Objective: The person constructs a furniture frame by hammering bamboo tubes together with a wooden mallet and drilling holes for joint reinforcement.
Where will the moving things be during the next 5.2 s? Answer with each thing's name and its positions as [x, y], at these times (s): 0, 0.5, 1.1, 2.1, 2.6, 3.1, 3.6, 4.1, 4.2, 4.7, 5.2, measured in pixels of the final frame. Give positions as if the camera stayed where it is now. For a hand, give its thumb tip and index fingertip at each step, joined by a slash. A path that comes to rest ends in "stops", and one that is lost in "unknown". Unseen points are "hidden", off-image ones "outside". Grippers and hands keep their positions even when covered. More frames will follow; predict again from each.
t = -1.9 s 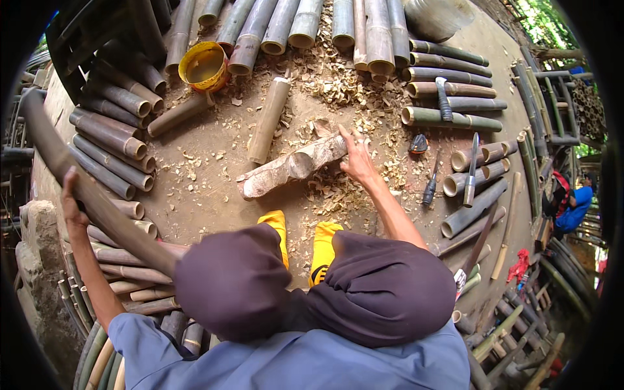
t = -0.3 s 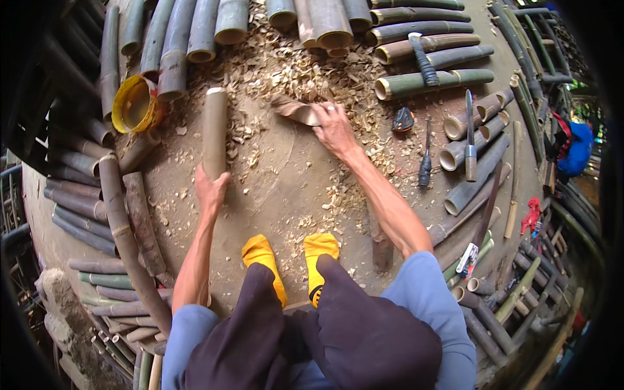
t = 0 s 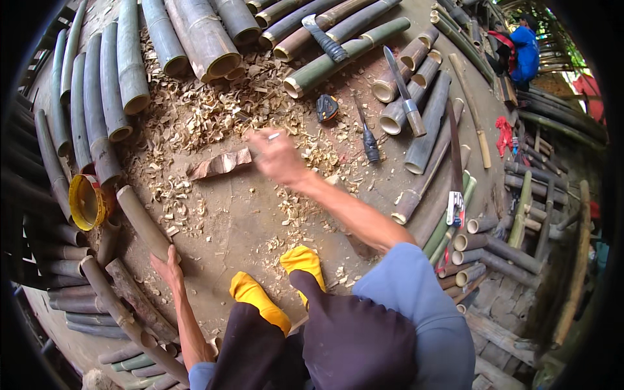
long green bamboo pole with hole: [349, 55] [349, 55] [349, 55] [364, 62] [309, 121] [168, 221] [100, 266] [73, 210] [74, 213] [98, 214] [74, 206]
curved knife with black wrapped handle: [325, 39] [325, 39] [328, 46] [343, 88] [349, 111] stops
left hand: [172, 248]/[155, 247] [176, 251]/[159, 250] [175, 254]/[159, 252] [175, 252]/[162, 249] [188, 215]/[178, 200] [153, 212]/[150, 201] [98, 261]/[83, 241] [81, 190]/[62, 174] [79, 193]/[60, 173] [89, 209]/[75, 181] [78, 208]/[68, 200]
right hand: [268, 149]/[256, 135] [391, 112]/[404, 93] [324, 68]/[343, 55] [334, 65]/[341, 68] [330, 237]/[338, 198] [297, 251]/[275, 215] [241, 222]/[220, 202] [202, 226]/[177, 210] [187, 226]/[153, 204] [155, 232]/[131, 213] [261, 207]/[253, 188]

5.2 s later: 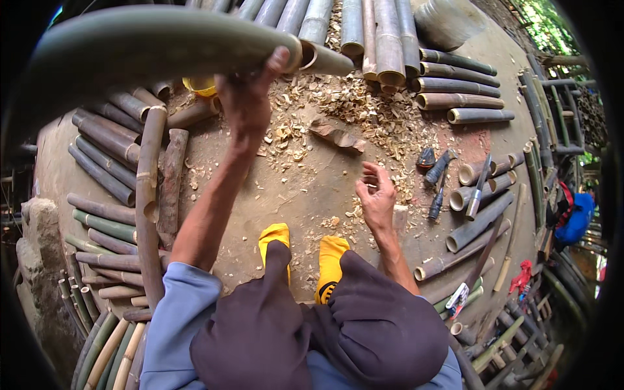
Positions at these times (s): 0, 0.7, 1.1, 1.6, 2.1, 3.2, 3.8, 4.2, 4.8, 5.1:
short tan bamboo tube: [248, 137] [248, 137] [248, 137] [297, 176] [305, 187] [295, 183] [292, 186] [292, 182] [296, 184] [301, 191]
long green bamboo pole with hole: [273, 51] [331, 165] [345, 174] stops
left hand: [282, 54]/[264, 44] [296, 186]/[297, 169] [276, 165]/[263, 147] [296, 217]/[304, 209] [292, 151]/[304, 149] [269, 149]/[282, 145] [257, 137]/[280, 140] [261, 138]/[280, 137] [278, 141]/[286, 145] [291, 139]/[291, 147]
right hand: [357, 180]/[361, 164] [321, 222]/[327, 208] [331, 241]/[346, 224] [339, 209]/[341, 191] [311, 226]/[321, 191] [323, 232]/[334, 201] [317, 232]/[312, 220] [312, 235]/[323, 209] [312, 240]/[307, 228] [322, 237]/[305, 235]

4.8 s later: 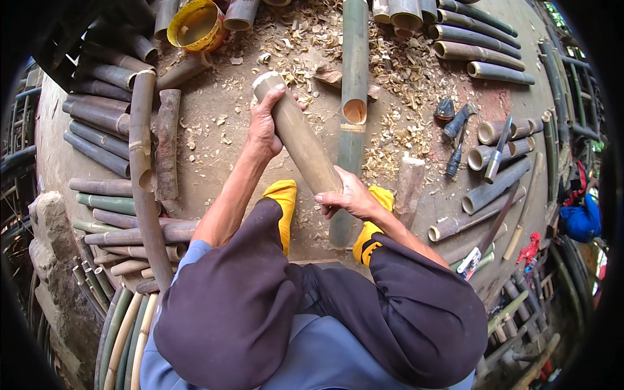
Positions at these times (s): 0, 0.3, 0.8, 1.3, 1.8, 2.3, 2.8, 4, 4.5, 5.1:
short tan bamboo tube: [299, 136] [306, 143] [308, 131] [293, 140] [307, 155] [166, 17] [178, 19] [337, 65] [361, 68] [391, 93]
left hand: [279, 88]/[288, 92] [293, 85]/[294, 94] [301, 81]/[284, 79] [251, 95]/[276, 83] [322, 180]/[345, 136] outside [171, 5]/outside [291, 12]/[301, 1] [355, 64]/[350, 37] [401, 106]/[400, 64]
right hand: [320, 198]/[315, 183] [331, 195]/[313, 192] [322, 189]/[338, 162] [325, 189]/[314, 180] [339, 181]/[352, 144] [413, 205]/[423, 189] [386, 205]/[395, 194] [345, 125]/[355, 82] [372, 125]/[391, 88] [391, 210]/[420, 192]

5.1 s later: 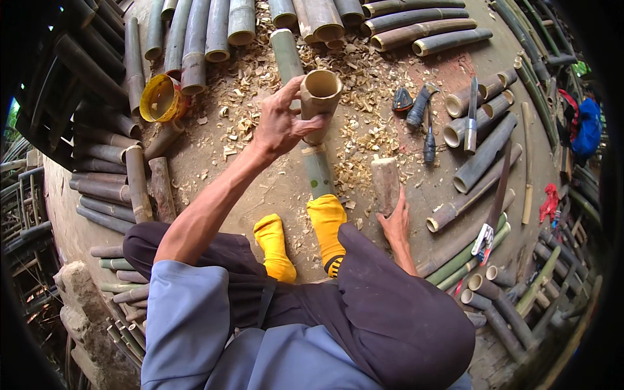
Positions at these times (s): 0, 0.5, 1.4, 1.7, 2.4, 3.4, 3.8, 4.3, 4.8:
short tan bamboo tube: [318, 109] [347, 117] [341, 120] [326, 123] [331, 123] [318, 122] [321, 122] [321, 122] [292, 130]
thick wooden mallet club: [387, 192] [474, 154] [403, 144] [415, 146] [396, 144] [362, 149] [361, 133] [329, 111] [382, 199]
left hand: [330, 117]/[318, 80] [374, 128]/[360, 90] [380, 120]/[369, 86] [365, 125]/[350, 95] [367, 128]/[355, 95] [357, 124]/[339, 99] [352, 127]/[332, 99] [352, 127]/[336, 97] [320, 139]/[306, 107]
right hand: [381, 214]/[404, 188] [428, 195]/[484, 160] [415, 170]/[448, 127] [420, 175]/[459, 135] [404, 158]/[418, 134] [401, 159]/[403, 131] [386, 171]/[424, 116] [376, 171]/[414, 81] [375, 227]/[401, 190]

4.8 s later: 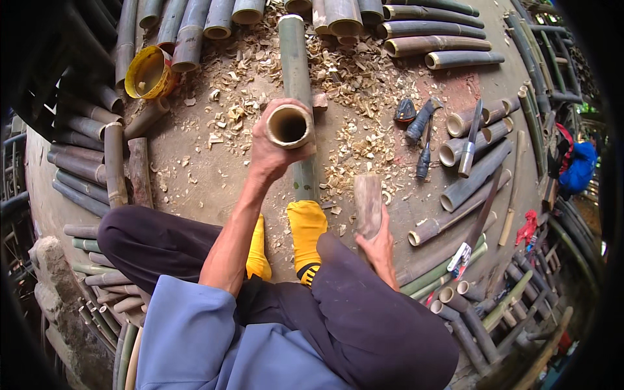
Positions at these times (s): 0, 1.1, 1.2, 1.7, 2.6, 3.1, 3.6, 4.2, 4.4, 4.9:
short tan bamboo tube: [291, 132] [338, 127] [333, 127] [345, 126] [308, 134] [323, 130] [306, 131] [309, 131] [301, 131] [303, 132]
thick wooden mallet club: [369, 210] [402, 159] [406, 161] [437, 165] [375, 231] stops
curved knife with black wrapped handle: [420, 120] [420, 120] [420, 120] [420, 120] [420, 120] [420, 120] [425, 117] [370, 190] [341, 191] [351, 184]
left hand: [318, 145]/[308, 108] [373, 129]/[369, 106] [368, 130]/[364, 109] [371, 135]/[370, 107] [282, 162]/[266, 117] [330, 145]/[316, 113] [318, 150]/[311, 104] [336, 171]/[307, 104] [335, 172]/[304, 104] [338, 162]/[304, 108]
right hand: [358, 235]/[388, 202] [392, 192]/[436, 137] [403, 196]/[453, 138] [386, 198]/[445, 152] [362, 219]/[378, 200] [402, 115]/[415, 106] [416, 114]/[426, 109] [360, 179]/[355, 171] [324, 187]/[328, 168] [332, 176]/[334, 151]

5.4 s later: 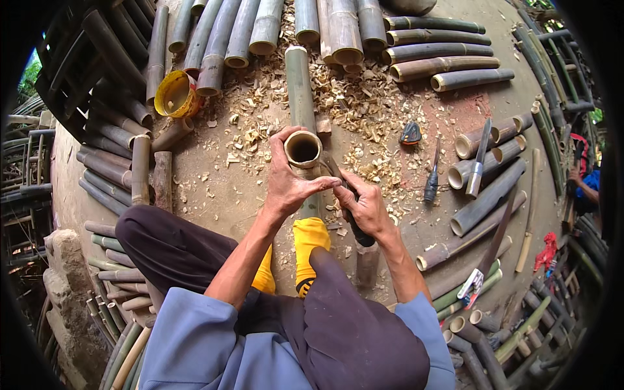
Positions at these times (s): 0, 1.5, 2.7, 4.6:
short tan bamboo tube: [303, 152] [306, 150] [341, 148] [342, 149]
curved knife with black wrapped handle: [348, 200] [360, 152] [304, 204] [269, 155]
left hand: [340, 179]/[301, 132] [339, 148]/[303, 127] [331, 182]/[349, 132] [345, 155]/[350, 138]
right hand: [334, 187]/[336, 171] [353, 134]/[352, 135] [334, 196]/[333, 194] [359, 167]/[362, 166]

